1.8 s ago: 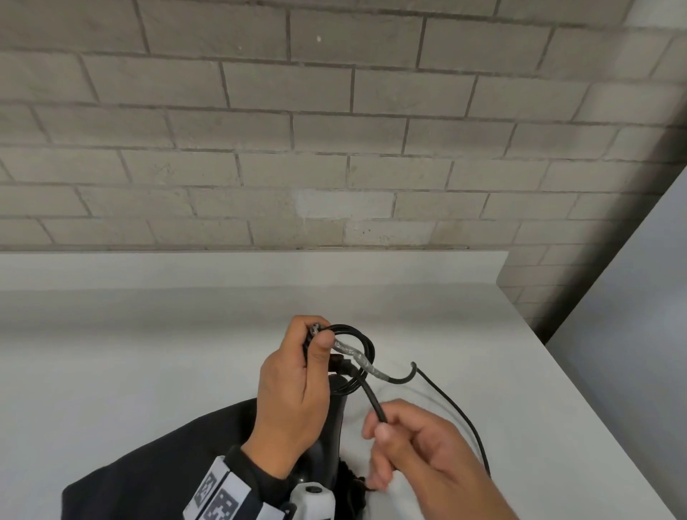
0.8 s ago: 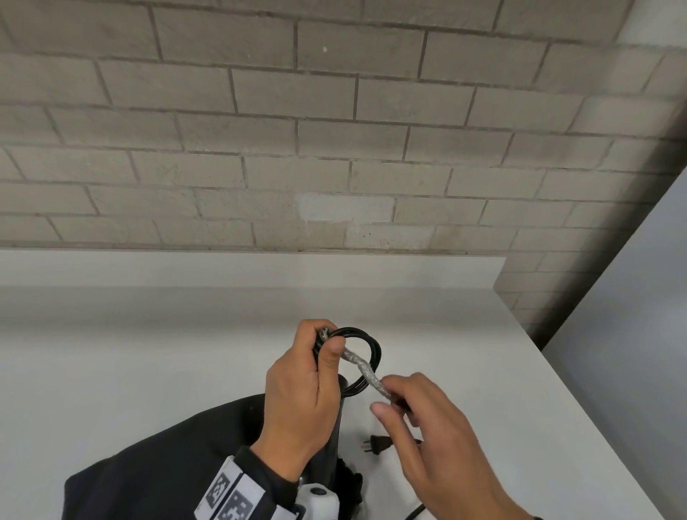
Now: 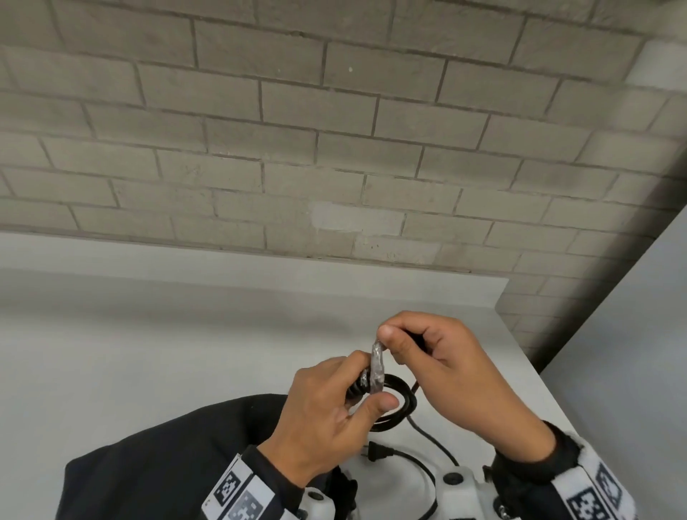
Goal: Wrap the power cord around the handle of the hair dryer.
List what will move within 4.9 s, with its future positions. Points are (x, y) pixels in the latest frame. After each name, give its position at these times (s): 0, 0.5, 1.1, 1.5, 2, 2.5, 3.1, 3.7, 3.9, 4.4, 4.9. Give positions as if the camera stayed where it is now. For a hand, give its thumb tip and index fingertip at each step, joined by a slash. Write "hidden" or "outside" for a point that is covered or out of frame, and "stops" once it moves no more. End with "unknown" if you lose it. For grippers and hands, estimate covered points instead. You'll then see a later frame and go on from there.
black hair dryer with power cord: (376, 420) (365, 420) (360, 422) (367, 411) (370, 427) (368, 427) (348, 411) (346, 419) (336, 411) (353, 417) (340, 409)
left hand: (396, 386)/(371, 384) (378, 371)/(360, 390) (368, 362)/(369, 367) (373, 361)/(371, 361) (385, 371)/(378, 370) (377, 370)/(380, 361) (345, 348)/(349, 340) (345, 351)/(353, 346) (329, 340)/(339, 344) (353, 354)/(360, 356) (335, 341)/(342, 342)
right hand: (382, 329)/(379, 356) (376, 346)/(371, 360) (365, 399)/(368, 400) (372, 388)/(369, 381) (374, 401)/(380, 421) (408, 365)/(401, 394) (359, 482)/(363, 475) (469, 478)/(490, 481) (498, 469)/(508, 469) (347, 418)/(339, 431) (423, 453)/(421, 454)

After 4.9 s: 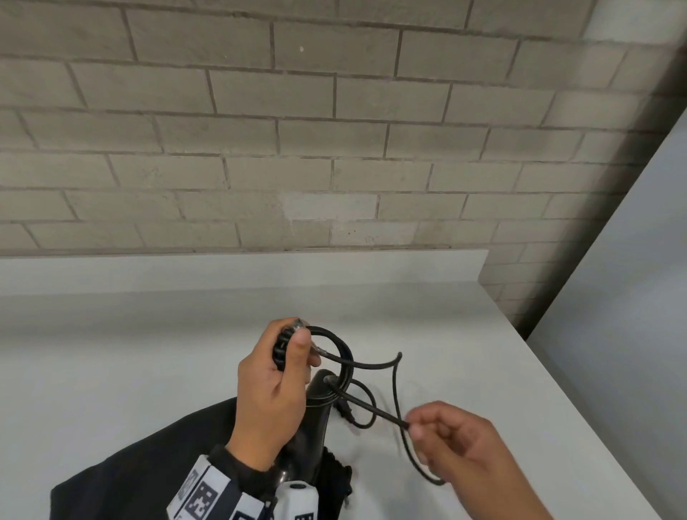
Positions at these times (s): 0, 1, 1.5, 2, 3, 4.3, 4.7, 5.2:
black hair dryer with power cord: (318, 402) (314, 396) (312, 398) (321, 409) (323, 412) (336, 413) (341, 406) (346, 396)
left hand: (302, 335)/(314, 334) (295, 330)/(307, 334) (288, 329)/(301, 333) (309, 338)/(322, 341) (315, 366)/(327, 343) (338, 369)/(338, 349) (341, 363)/(355, 336) (336, 357)/(344, 344)
right hand: (407, 434)/(405, 435) (317, 429)/(309, 430) (451, 427)/(455, 459) (386, 412)/(397, 385) (330, 337)/(331, 341) (343, 381)/(343, 391) (346, 364)/(333, 366) (351, 370)/(352, 361)

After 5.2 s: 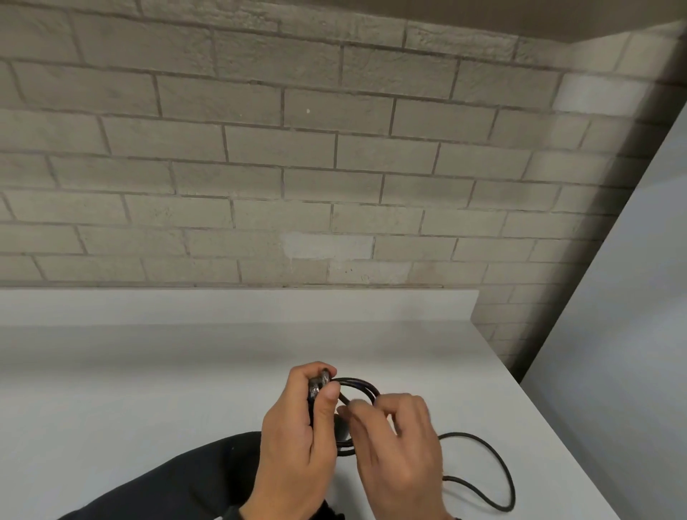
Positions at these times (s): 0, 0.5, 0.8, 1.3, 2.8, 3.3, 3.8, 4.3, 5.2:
black hair dryer with power cord: (341, 434) (338, 438) (342, 435) (345, 448) (320, 434) (317, 437) (305, 435) (298, 436) (320, 437)
left hand: (333, 394)/(340, 382) (324, 391)/(324, 376) (332, 391)/(332, 366) (338, 390)/(336, 378) (295, 366)/(304, 364) (289, 365)/(300, 358) (279, 364)/(291, 355) (275, 361)/(287, 357) (306, 367)/(316, 360)
right hand: (346, 409)/(347, 399) (339, 408)/(343, 429) (359, 397)/(361, 426) (376, 381)/(374, 421) (412, 453)/(425, 427) (307, 475)/(314, 465) (392, 454)/(379, 470) unknown

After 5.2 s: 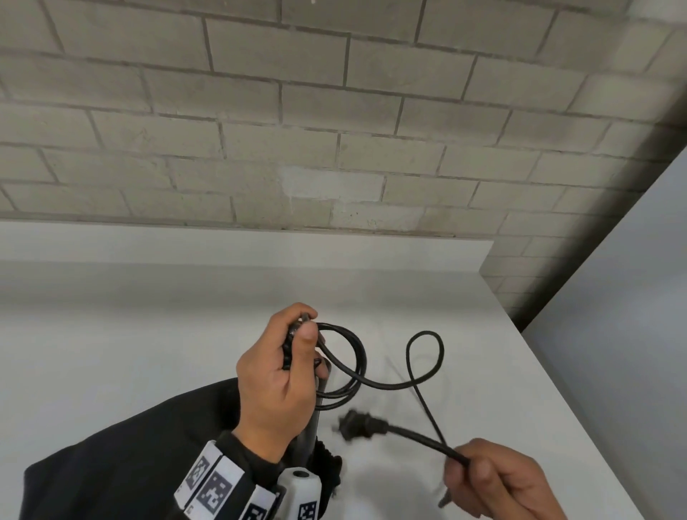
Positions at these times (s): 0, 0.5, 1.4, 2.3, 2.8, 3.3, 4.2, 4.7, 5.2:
black hair dryer with power cord: (320, 400) (315, 401) (343, 421) (339, 413) (340, 405) (325, 410) (324, 399) (321, 396) (315, 395)
left hand: (306, 324)/(318, 314) (298, 328)/(312, 319) (366, 377)/(342, 345) (335, 355)/(339, 332) (336, 340)/(336, 337) (314, 335)/(317, 337) (345, 321)/(347, 319) (302, 312)/(316, 318) (293, 311)/(304, 314)
right hand: (472, 469)/(445, 489) (403, 414)/(417, 388) (334, 302)/(331, 310) (346, 386)/(347, 388) (351, 368)/(349, 352) (349, 362)/(346, 401) (383, 379)/(365, 369) (394, 376)/(384, 402) (425, 437)/(392, 415)

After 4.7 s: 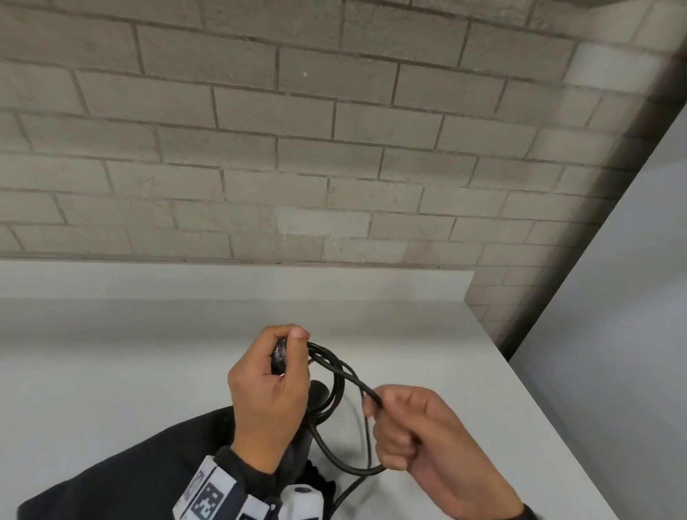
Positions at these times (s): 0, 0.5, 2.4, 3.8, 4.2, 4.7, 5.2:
black hair dryer with power cord: (315, 411) (309, 411) (296, 402) (320, 408) (322, 411) (326, 418) (347, 440)
left hand: (297, 335)/(310, 340) (290, 334)/(299, 337) (259, 313)/(268, 319) (308, 338)/(312, 338) (312, 342)/(316, 344) (314, 342)/(320, 346) (366, 389)/(345, 369)
right hand: (379, 389)/(372, 416) (409, 445)/(381, 431) unknown

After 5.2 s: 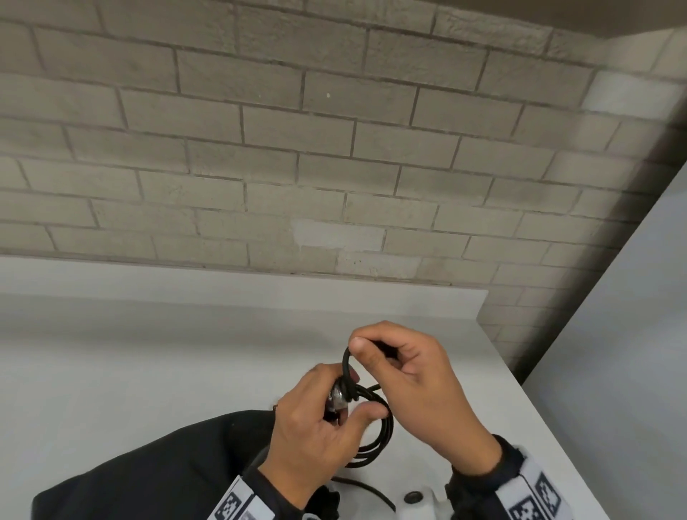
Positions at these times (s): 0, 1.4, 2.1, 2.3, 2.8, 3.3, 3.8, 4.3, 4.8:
black hair dryer with power cord: (356, 450) (338, 430) (341, 433) (340, 429) (339, 438) (330, 437) (322, 433) (335, 443) (331, 443)
left hand: (376, 401)/(357, 380) (325, 341)/(341, 358) (316, 354)/(337, 361) (322, 340)/(330, 336) (335, 359)/(332, 348) (316, 346)/(321, 346) (307, 340)/(314, 344) (318, 348)/(324, 351) (315, 345)/(322, 350)
right hand: (351, 342)/(345, 359) (350, 389)/(351, 387) (352, 387)/(357, 414) (362, 370)/(359, 395) (375, 349)/(372, 379) (350, 430)/(361, 413) (425, 388)/(416, 384) (387, 407)/(401, 380) (334, 476)/(334, 477)

